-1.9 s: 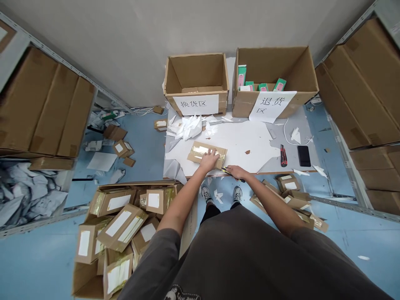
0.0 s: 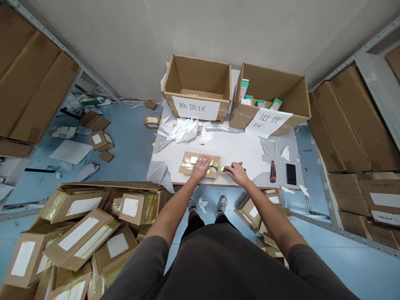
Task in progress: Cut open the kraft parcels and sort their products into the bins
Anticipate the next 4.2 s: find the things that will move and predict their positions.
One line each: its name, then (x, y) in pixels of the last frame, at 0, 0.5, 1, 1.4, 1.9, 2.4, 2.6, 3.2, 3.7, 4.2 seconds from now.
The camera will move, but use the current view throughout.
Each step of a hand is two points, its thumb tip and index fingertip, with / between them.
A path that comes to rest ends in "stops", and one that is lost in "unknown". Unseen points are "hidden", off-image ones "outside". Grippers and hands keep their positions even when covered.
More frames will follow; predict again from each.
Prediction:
small taped kraft parcel: (199, 165) (199, 165) (200, 165) (200, 164) (193, 162) (192, 159) (190, 159) stops
yellow and black utility knife: (226, 169) (225, 168) (230, 164) (223, 158) (213, 150) (208, 164) (210, 160) (212, 161) (218, 171) (222, 165)
left hand: (208, 165)/(212, 160) (209, 166)/(212, 160) (208, 166)/(212, 159) (204, 163)/(205, 151) (188, 166)/(180, 161) (187, 170)/(194, 165) (188, 171)/(195, 166) (200, 174)/(201, 159) (200, 174)/(201, 160) (201, 161)/(202, 151)
right hand: (225, 171)/(224, 167) (226, 170)/(225, 166) (232, 167)/(232, 163) unknown

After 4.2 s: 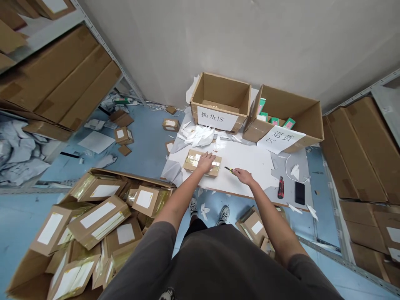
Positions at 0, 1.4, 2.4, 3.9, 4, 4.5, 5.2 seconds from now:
yellow and black utility knife: (234, 172) (226, 168) (226, 167) (213, 154) (213, 157) (240, 177) (253, 181)
left hand: (214, 166)/(216, 157) (212, 164)/(215, 161) (212, 163)/(213, 160) (193, 169)/(186, 170) (193, 169)/(185, 170) (192, 168)/(184, 170) (177, 167)/(175, 162)
right hand: (232, 170)/(233, 175) (227, 170)/(227, 168) (224, 169)/(225, 167) (205, 157)/(212, 157) (206, 158)/(213, 159) (240, 170)/(240, 174) (243, 173)/(246, 170)

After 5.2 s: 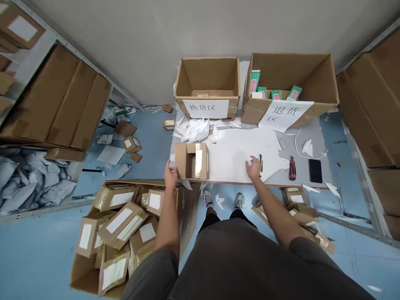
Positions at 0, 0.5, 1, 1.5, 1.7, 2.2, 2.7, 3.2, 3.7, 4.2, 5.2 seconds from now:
small taped kraft parcel: (194, 161) (197, 161) (201, 160) (201, 160) (201, 162) (202, 158) (201, 158) (193, 157) (188, 156) stops
green and pink product box: hidden (196, 166) (196, 166) (196, 166) (199, 163) (202, 159) (198, 157) (198, 152) (231, 143) (210, 136) (218, 133)
left hand: (176, 168)/(173, 163) (191, 173)/(192, 167) (198, 177)/(194, 167) (198, 178)/(194, 167) (198, 178)/(194, 168) (199, 178)/(195, 167) (196, 178)/(190, 166) (185, 172)/(180, 163) (234, 161)/(223, 148) (213, 147)/(205, 139) (223, 153)/(211, 133)
right hand: (246, 161)/(249, 157) (202, 167)/(204, 154) (209, 162)/(208, 157) (201, 155)/(196, 146) (202, 153)/(199, 143) (196, 166)/(207, 158) (195, 166)/(203, 159) (201, 160)/(205, 153) (229, 156)/(236, 152) (221, 133)/(223, 129) (221, 145)/(223, 135)

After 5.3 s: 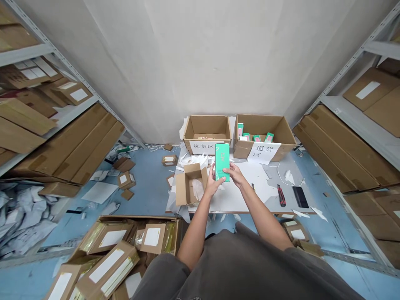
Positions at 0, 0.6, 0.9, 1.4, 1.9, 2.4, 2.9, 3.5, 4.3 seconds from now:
green and pink product box: (222, 162) (224, 163) (227, 165) (232, 174) (231, 184) stops
left hand: (225, 177)/(215, 163) (227, 179)/(215, 165) (228, 182)/(219, 166) (230, 172)/(228, 157) (232, 178)/(233, 175) (228, 181)/(232, 181) (230, 183)/(231, 181) (233, 191)/(231, 178) (232, 191)/(231, 179)
right hand: (223, 170)/(224, 164) (226, 173)/(228, 162) (227, 175)/(230, 163) (232, 181)/(234, 172) (231, 190)/(231, 182) (231, 187)/(233, 177) (239, 181)/(238, 180) (239, 180)/(239, 176) (233, 182)/(236, 177)

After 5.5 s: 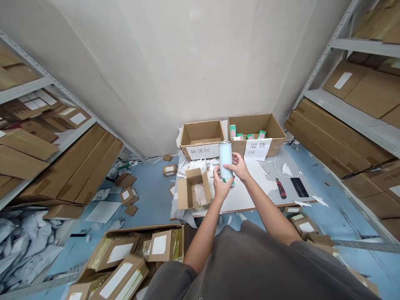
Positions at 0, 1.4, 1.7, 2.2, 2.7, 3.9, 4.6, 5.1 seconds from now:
green and pink product box: hidden (224, 169) (224, 169) (224, 169) (224, 169) (227, 175) (231, 183) (230, 182)
light blue tumbler: (226, 160) (235, 167) (235, 163) (231, 158) (231, 159) (238, 164) (234, 170) (232, 176)
left hand: (233, 176)/(218, 165) (236, 178)/(232, 170) (241, 176)/(231, 167) (235, 170)/(227, 163) (234, 170)/(227, 163) (227, 176)/(225, 167) (229, 187)/(231, 185) (227, 186)/(226, 179)
right hand: (224, 166)/(229, 153) (233, 162)/(233, 156) (234, 162)/(236, 155) (232, 161)/(234, 152) (229, 162)/(233, 153) (236, 162)/(241, 155) (232, 168)/(238, 163) (229, 181)/(232, 172)

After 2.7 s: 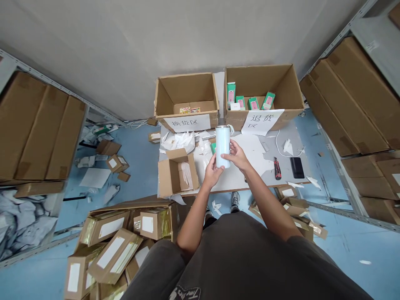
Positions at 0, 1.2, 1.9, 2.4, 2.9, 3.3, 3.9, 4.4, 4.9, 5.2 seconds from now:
green and pink product box: (214, 148) (219, 154) (222, 167) stops
light blue tumbler: (223, 147) (232, 151) (226, 158) (223, 162) (221, 165) hidden hidden hidden hidden hidden
left hand: (226, 165)/(217, 151) (218, 156)/(216, 144) (219, 173)/(221, 170) (217, 173)/(216, 165) (222, 172)/(225, 161) (225, 173)/(223, 163) (218, 169)/(217, 160) (219, 174)/(223, 167) (220, 177)/(221, 171) (222, 175)/(223, 162)
right hand: (220, 155)/(227, 136) (230, 149)/(238, 137) (224, 158)/(232, 148) (219, 169)/(224, 157) (226, 171)/(226, 160) (228, 170)/(229, 162) (225, 175)/(224, 168) (226, 174)/(227, 164) (225, 175)/(223, 171) (224, 174)/(222, 162)

